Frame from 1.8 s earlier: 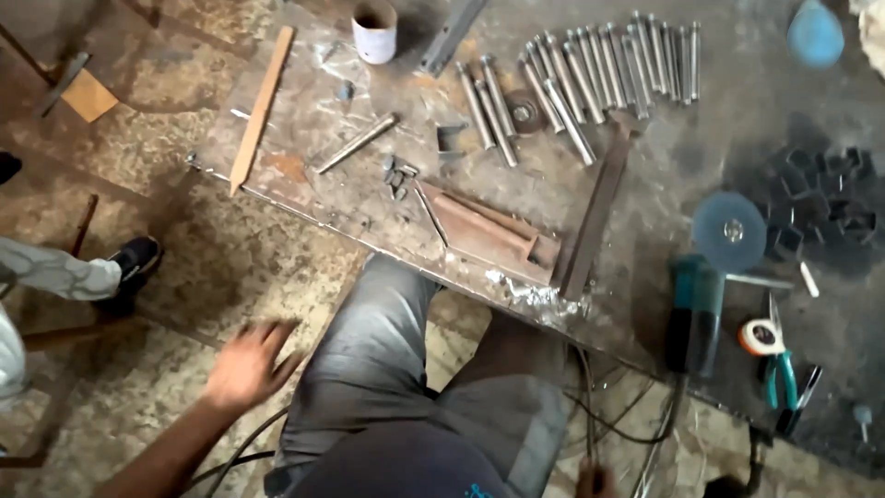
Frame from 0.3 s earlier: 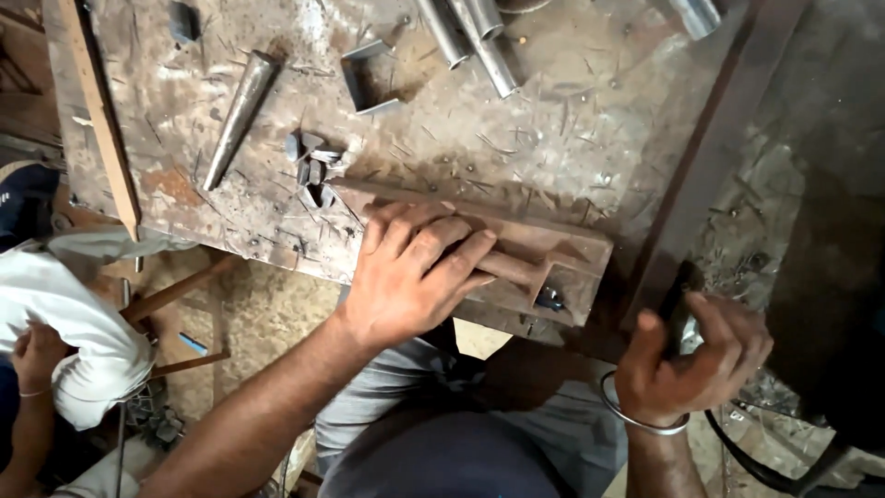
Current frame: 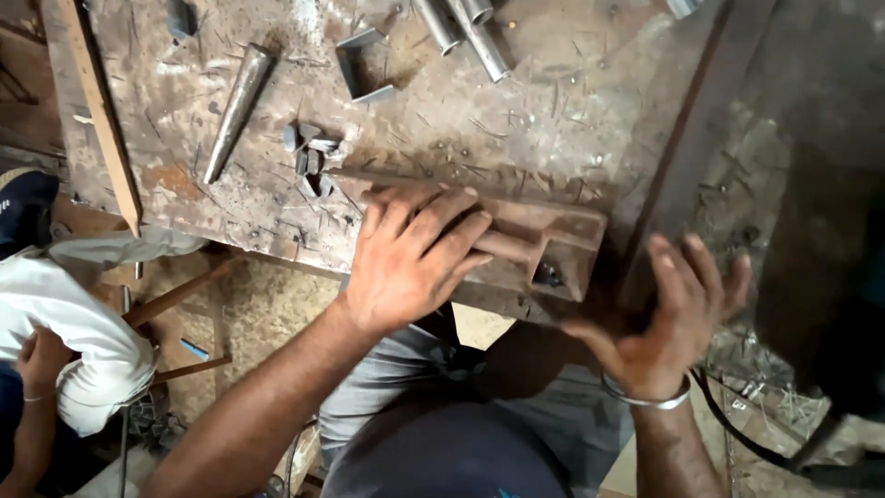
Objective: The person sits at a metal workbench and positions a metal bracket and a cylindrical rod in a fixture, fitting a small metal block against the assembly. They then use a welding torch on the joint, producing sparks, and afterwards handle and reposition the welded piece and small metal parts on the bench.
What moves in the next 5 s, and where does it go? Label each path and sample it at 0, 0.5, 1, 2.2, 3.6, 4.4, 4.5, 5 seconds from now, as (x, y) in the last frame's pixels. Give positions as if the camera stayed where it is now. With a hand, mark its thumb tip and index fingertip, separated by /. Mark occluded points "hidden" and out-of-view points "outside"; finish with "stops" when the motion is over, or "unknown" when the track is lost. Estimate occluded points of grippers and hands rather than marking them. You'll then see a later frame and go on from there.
small grey metal block: (290, 137) (290, 137) (290, 137) hidden (398, 369) (476, 472) (472, 475) (477, 452)
left hand: (483, 260)/(485, 217) (483, 277)/(479, 236) (487, 282)/(483, 242) (309, 171)/(301, 159) (384, 385)/(394, 367) (455, 481)/(474, 472) (452, 477)/(467, 476) (459, 451)/(477, 451)
right hand: (569, 321)/(660, 260) (553, 314)/(608, 226) (564, 362)/(686, 279) (555, 425)/(574, 422) (483, 435)/(492, 419) (482, 472)/(499, 442) (479, 474)/(496, 442) (490, 459)/(502, 430)

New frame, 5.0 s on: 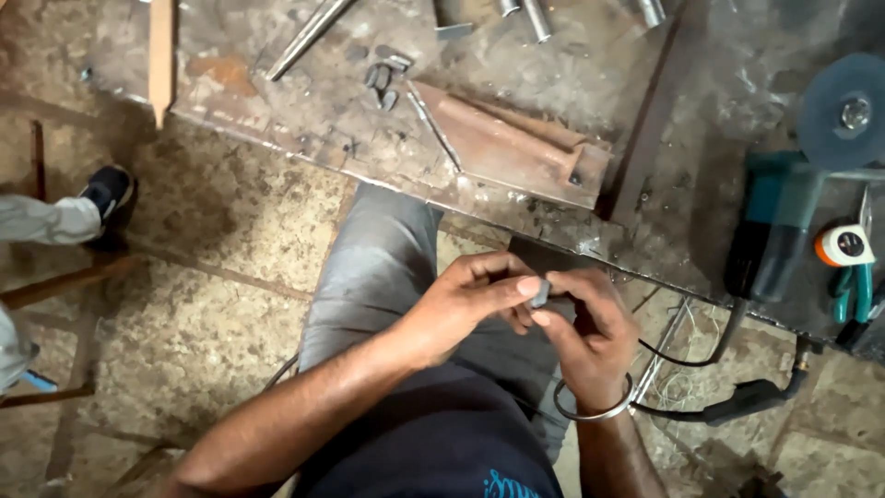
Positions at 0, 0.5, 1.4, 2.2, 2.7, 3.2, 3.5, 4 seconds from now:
small grey metal block: (539, 292) (554, 299) (624, 234) (593, 197) (591, 238) (579, 250) (578, 250) (599, 199)
left hand: (529, 283)/(535, 296) (548, 294)/(537, 305) (529, 194)/(537, 165) (531, 191)/(541, 163) (574, 240)/(574, 229) (568, 250)/(571, 253) (568, 251)/(564, 255) (546, 191)/(551, 162)
right hand: (540, 311)/(557, 279) (550, 318)/(569, 290) (609, 250)/(635, 231) (585, 216)/(599, 195) (578, 258)/(598, 232) (587, 263)/(585, 251) (580, 264)/(580, 255) (601, 210)/(601, 209)

